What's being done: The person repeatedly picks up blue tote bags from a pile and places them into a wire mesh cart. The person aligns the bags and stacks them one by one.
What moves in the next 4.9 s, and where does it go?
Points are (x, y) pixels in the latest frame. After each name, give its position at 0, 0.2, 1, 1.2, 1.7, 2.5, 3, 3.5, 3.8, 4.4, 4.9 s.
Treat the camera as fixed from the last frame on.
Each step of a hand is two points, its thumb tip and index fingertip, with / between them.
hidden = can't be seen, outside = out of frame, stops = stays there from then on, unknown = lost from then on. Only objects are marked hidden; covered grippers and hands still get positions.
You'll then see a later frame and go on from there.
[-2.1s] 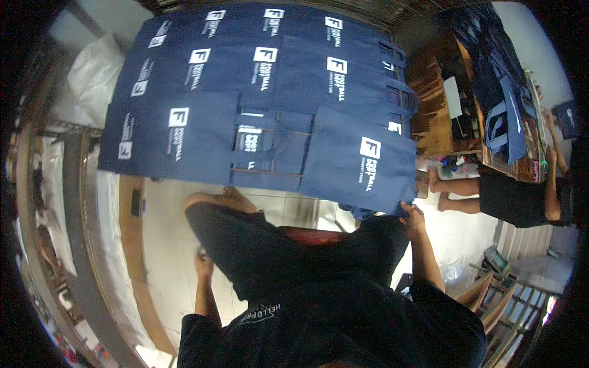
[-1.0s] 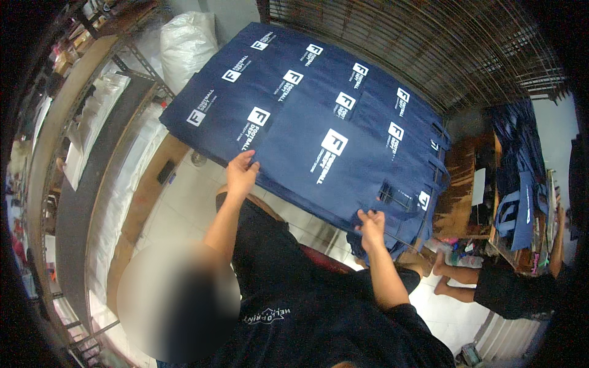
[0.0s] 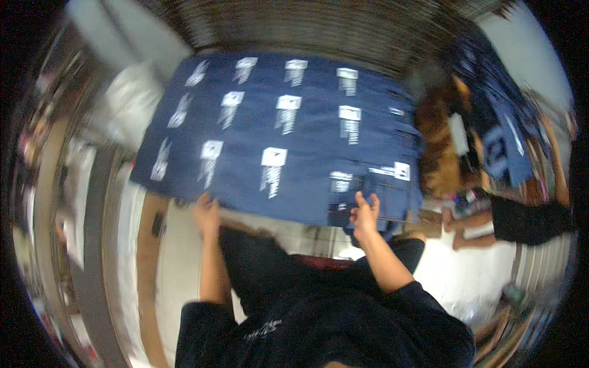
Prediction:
navy tote bag with white logo: (512, 143) (512, 143) (526, 143) (506, 191) (390, 197) (341, 182) stops
navy tote bag with white logo: hidden hidden hidden hidden (515, 144) (515, 144) (515, 144) (515, 144) (515, 144) (508, 135) (500, 140)
left hand: (217, 200)/(207, 193) (198, 212)/(180, 204) (396, 198)/(421, 220) (382, 175)/(439, 194) (318, 220)/(322, 172) (291, 207)/(281, 191) (286, 208)/(277, 193) (287, 207)/(276, 193) (279, 224)/(266, 205) (273, 296)/(270, 293) (311, 290)/(309, 280)
right hand: (357, 194)/(368, 194) (436, 185)/(440, 184) unknown

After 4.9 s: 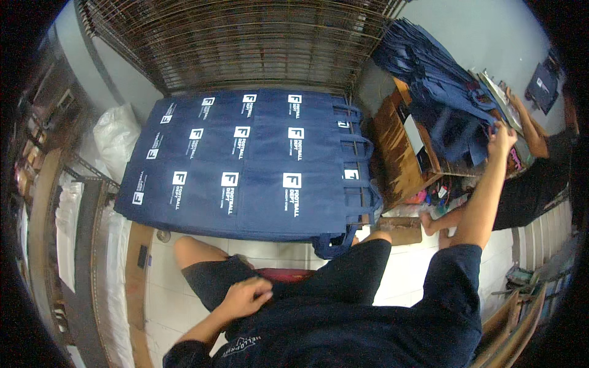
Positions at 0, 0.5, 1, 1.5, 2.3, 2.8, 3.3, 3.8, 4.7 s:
navy tote bag with white logo: (453, 127) (368, 183) (353, 188) (362, 158) (337, 119) stops
navy tote bag with white logo: hidden hidden hidden hidden (464, 118) (464, 118) (464, 118) (464, 118) (401, 104)
left hand: (271, 295)/(270, 287) (296, 223)/(372, 218) (348, 231)/(342, 209) (344, 179)/(340, 153) (213, 276)/(203, 268) (215, 274)/(205, 266) (214, 270)/(204, 263) (213, 269)/(205, 263) (351, 238)/(355, 215)
right hand: (496, 122)/(503, 120) (467, 142)/(453, 91) (425, 229)/(418, 203) (406, 205)/(407, 183) (367, 143)/(368, 132) (364, 144)/(366, 133) (373, 137)/(379, 124) (467, 135)/(466, 140) (452, 118)/(417, 83)

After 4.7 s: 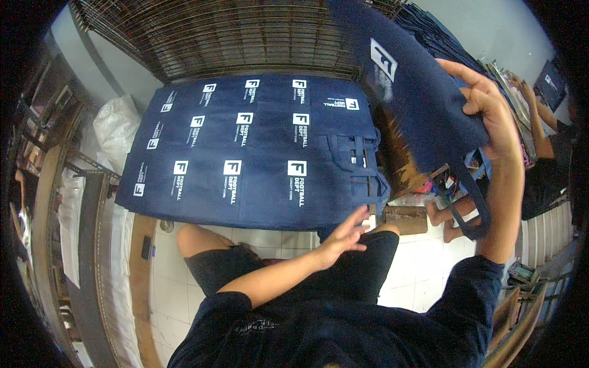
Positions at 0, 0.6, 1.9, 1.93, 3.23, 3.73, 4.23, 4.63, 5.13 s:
navy tote bag with white logo: (414, 92) (347, 169) (346, 164) (347, 164) stops
navy tote bag with white logo: hidden hidden hidden hidden (513, 104) (504, 102) (476, 97) (339, 98) (246, 128)
wire mesh rack shelf: hidden hidden hidden hidden (249, 22) (269, 48) (259, 138) (248, 151) (248, 151)
left hand: (357, 231)/(362, 206) (325, 203)/(308, 181) (322, 196)/(312, 180) (322, 197)/(312, 181) outside (254, 22)/(245, 18) (275, 217)/(264, 205) (320, 288)/(334, 192) (214, 89)/(210, 55)
right hand: (468, 110)/(430, 70) (386, 198)/(385, 187) (383, 194)/(391, 186) (385, 194)/(393, 187) (540, 106)/(541, 105) unknown

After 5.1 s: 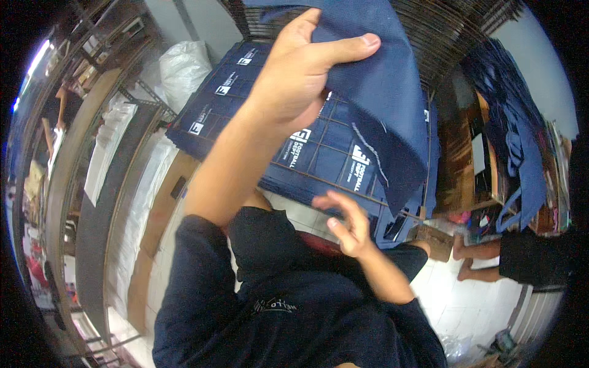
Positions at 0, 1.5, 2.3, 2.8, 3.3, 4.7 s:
navy tote bag with white logo: (377, 92) (248, 56) (252, 57) (247, 55) stops
navy tote bag with white logo: hidden hidden hidden hidden (527, 154) (529, 204)
left hand: (371, 48)/(364, 21) (294, 150)/(274, 139) (289, 149)/(279, 136) (283, 149)/(277, 140) (307, 180)/(304, 171) (416, 163)/(445, 190)
right hand: (341, 212)/(331, 191) (268, 64)/(279, 55) (276, 66)/(286, 58) (358, 81)/(363, 70) (518, 182)/(524, 174) unknown

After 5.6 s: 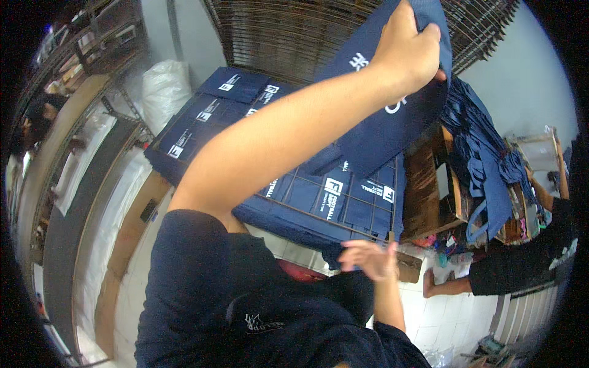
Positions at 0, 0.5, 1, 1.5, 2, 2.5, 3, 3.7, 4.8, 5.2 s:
navy tote bag with white logo: (382, 106) (291, 143) (289, 120) (270, 80) (270, 93) stops
left hand: (438, 29)/(434, 23) (231, 138)/(225, 120) (250, 126)/(247, 111) (289, 198)/(283, 193) (300, 206)/(295, 196) (300, 204)/(296, 195) (298, 204)/(294, 195) (299, 236)/(299, 225) (292, 264)/(290, 260) (301, 264)/(298, 260)
right hand: (407, 242)/(353, 242) (350, 200)/(363, 201) (362, 170)/(374, 168) (309, 110)/(316, 105) (307, 112)/(312, 109) (306, 109)/(315, 111) (314, 114)/(335, 118) (445, 185)/(458, 183) (501, 183)/(499, 184) (496, 179)/(495, 182)

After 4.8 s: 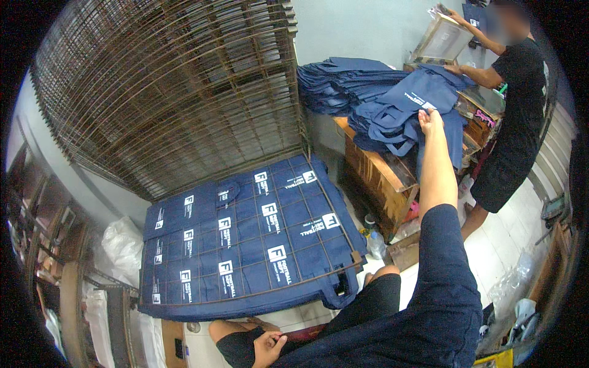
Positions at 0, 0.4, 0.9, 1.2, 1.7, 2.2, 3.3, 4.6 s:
navy tote bag with white logo: (419, 97) (418, 96) (400, 89) (354, 174) (213, 227) (175, 284) (234, 247) (234, 190)
plain navy tote bag: hidden (446, 133) (446, 133) (446, 133) (436, 131) (420, 119) hidden hidden
left hand: (284, 337)/(281, 334) (289, 334)/(285, 331) (308, 307)/(308, 297) (265, 197)/(310, 191) (179, 251)/(158, 205) (136, 297)/(112, 255) (273, 284)/(220, 251) (251, 360)/(242, 349)
right hand: (428, 107)/(426, 110) (420, 108)/(423, 110) (425, 69)/(425, 64) (394, 174)/(393, 166) (426, 151)/(428, 138) (413, 113)/(412, 110) (262, 226)/(261, 228) (259, 185)/(266, 177)

